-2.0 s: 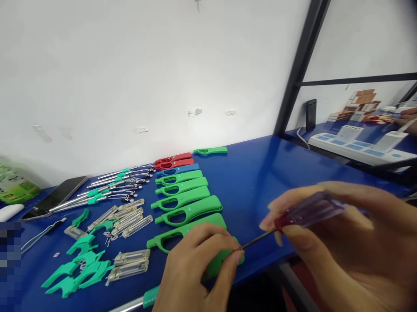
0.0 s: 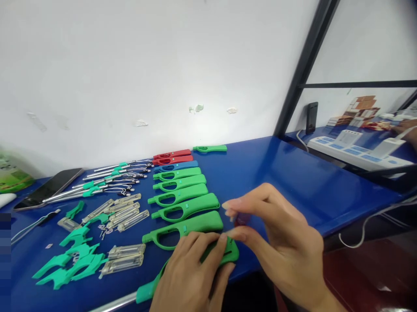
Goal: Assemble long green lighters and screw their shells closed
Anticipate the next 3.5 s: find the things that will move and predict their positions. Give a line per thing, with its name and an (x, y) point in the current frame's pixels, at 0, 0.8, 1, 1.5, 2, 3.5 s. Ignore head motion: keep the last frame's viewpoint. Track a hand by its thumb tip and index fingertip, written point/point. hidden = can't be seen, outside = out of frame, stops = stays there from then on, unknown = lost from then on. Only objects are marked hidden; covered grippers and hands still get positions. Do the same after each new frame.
screwdriver with translucent purple handle: (239, 220) (240, 225) (235, 233) (235, 226) (235, 232) (237, 225)
right hand: (237, 224)/(227, 208) (243, 220)/(228, 212) (232, 240)/(226, 221) (238, 223)/(218, 212) (236, 232)/(228, 221) (238, 220)/(227, 212)

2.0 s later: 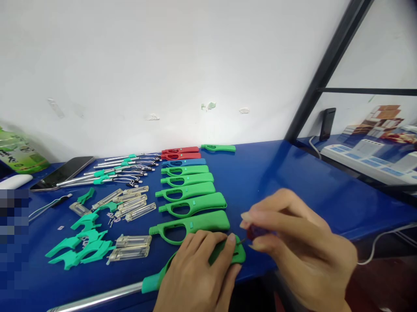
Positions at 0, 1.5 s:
right hand: (251, 234)/(248, 221) (253, 222)/(244, 212)

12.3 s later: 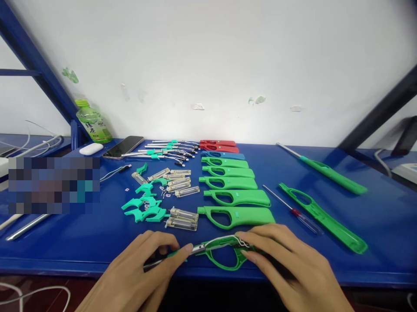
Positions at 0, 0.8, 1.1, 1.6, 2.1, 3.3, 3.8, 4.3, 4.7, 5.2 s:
left hand: (165, 265)/(195, 247) (186, 257)/(193, 247) (184, 254)/(192, 244) (182, 253)/(192, 242) (175, 251)/(194, 239) (179, 254)/(196, 240) (174, 251)/(197, 240) (178, 252)/(195, 234) (180, 254)/(192, 245) (182, 254)/(191, 247)
right hand: (252, 252)/(237, 238) (254, 250)/(241, 247) (256, 251)/(243, 248) (256, 251)/(242, 249) (254, 250)/(241, 249) (255, 251)/(242, 249) (256, 250)/(242, 248) (255, 249)/(243, 248) (256, 247)/(245, 246) (264, 247)/(252, 251)

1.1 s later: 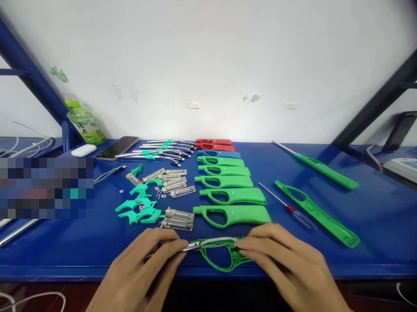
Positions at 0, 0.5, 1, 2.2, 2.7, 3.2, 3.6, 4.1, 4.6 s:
left hand: (180, 255)/(187, 244) (178, 254)/(188, 242) (171, 252)/(190, 239) (175, 255)/(191, 240) (170, 252)/(193, 241) (173, 253)/(191, 234) (175, 255)/(188, 245) stops
right hand: (251, 249)/(238, 246) (251, 249)/(237, 248) (249, 249)/(237, 247) (250, 249)/(238, 248) (251, 248)/(238, 247) (250, 247)/(238, 246) (251, 245)/(240, 244) (259, 245)/(247, 249) (251, 250)/(246, 247)

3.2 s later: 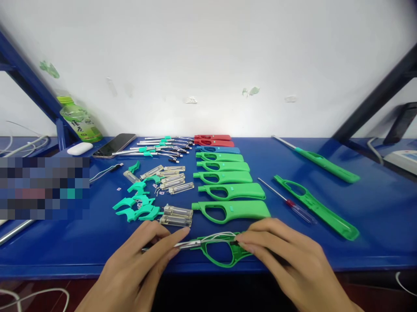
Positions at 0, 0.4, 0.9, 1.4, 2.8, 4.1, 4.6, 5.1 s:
metal lighter nozzle tube with wires: (185, 244) (188, 243) (188, 243) (188, 243) (149, 242) (151, 241) (149, 244) (149, 243)
left hand: (171, 250)/(189, 231) (173, 252)/(186, 242) (175, 251)/(185, 244) (176, 251)/(185, 242) (209, 233)/(223, 238) (212, 230)/(219, 234) (212, 233)/(224, 233) (212, 234)/(224, 235)
right hand: (249, 243)/(237, 242) (250, 240)/(238, 239) (257, 240)/(246, 244) (249, 245)/(244, 243) (250, 246)/(246, 248) (248, 247)/(245, 246) (253, 240)/(245, 245) (255, 238)/(243, 241)

